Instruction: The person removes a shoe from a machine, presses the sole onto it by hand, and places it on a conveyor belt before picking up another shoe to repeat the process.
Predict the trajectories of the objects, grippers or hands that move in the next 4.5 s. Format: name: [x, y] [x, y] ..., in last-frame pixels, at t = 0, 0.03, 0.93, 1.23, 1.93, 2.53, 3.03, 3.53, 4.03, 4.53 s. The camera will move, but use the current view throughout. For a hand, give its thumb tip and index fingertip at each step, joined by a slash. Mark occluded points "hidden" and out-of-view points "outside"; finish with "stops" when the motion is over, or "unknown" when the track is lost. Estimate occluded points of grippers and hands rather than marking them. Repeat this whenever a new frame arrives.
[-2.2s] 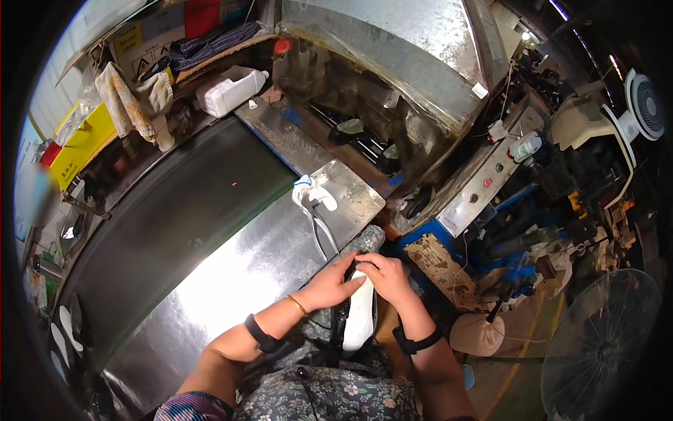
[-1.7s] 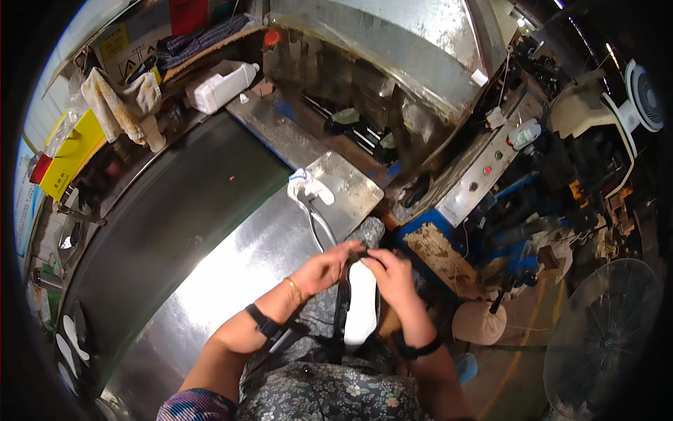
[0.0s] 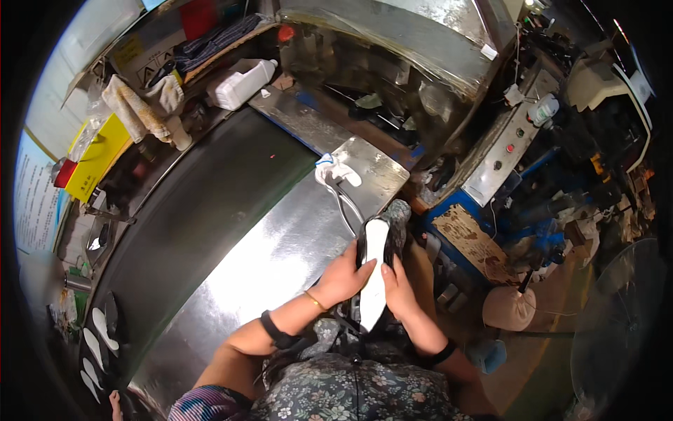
black shoe with white insole: [374, 274] [371, 275] [369, 265] [364, 271] [331, 262] [599, 212] [594, 200] [592, 200] [590, 193] [587, 194]
left hand: [375, 262]/[354, 237] [367, 266]/[349, 240] [357, 254]/[349, 238] [341, 208]/[366, 216] [301, 224]/[315, 224] [363, 300]/[368, 295] [367, 298]/[369, 291] [366, 295]/[367, 288] [365, 294]/[367, 287] [401, 292]/[408, 284]
right hand: [383, 268]/[388, 253] [380, 271]/[387, 256] [377, 266]/[388, 247] [389, 223]/[379, 231] [347, 302]/[351, 263] [583, 229]/[598, 213] [582, 218]/[594, 202] [580, 219]/[594, 205] [581, 213]/[591, 195] [567, 209]/[583, 195]

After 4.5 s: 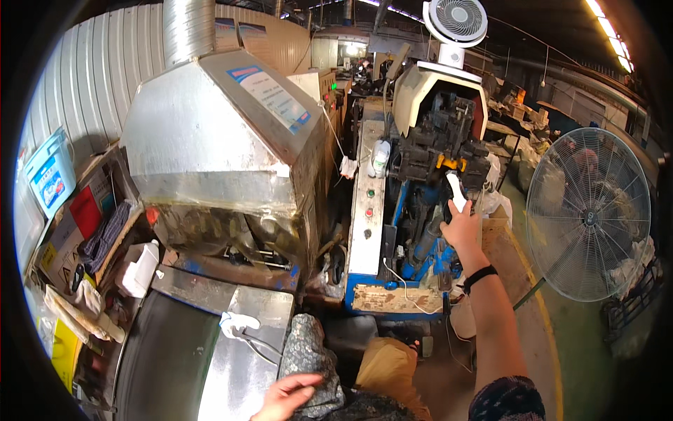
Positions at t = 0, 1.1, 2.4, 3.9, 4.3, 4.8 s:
black shoe with white insole: [454, 197] [451, 170] [468, 170] [450, 192] [393, 245] [279, 406]
left hand: [311, 392]/[317, 383] outside [316, 399]/[317, 392] [315, 401]/[314, 395] [307, 358]/[307, 348] [303, 391]/[303, 390]
right hand: [444, 224]/[452, 201] [444, 191]/[452, 170] [457, 179]/[468, 157] [464, 211]/[478, 190] [405, 292]/[419, 253] [326, 419]/[301, 389]

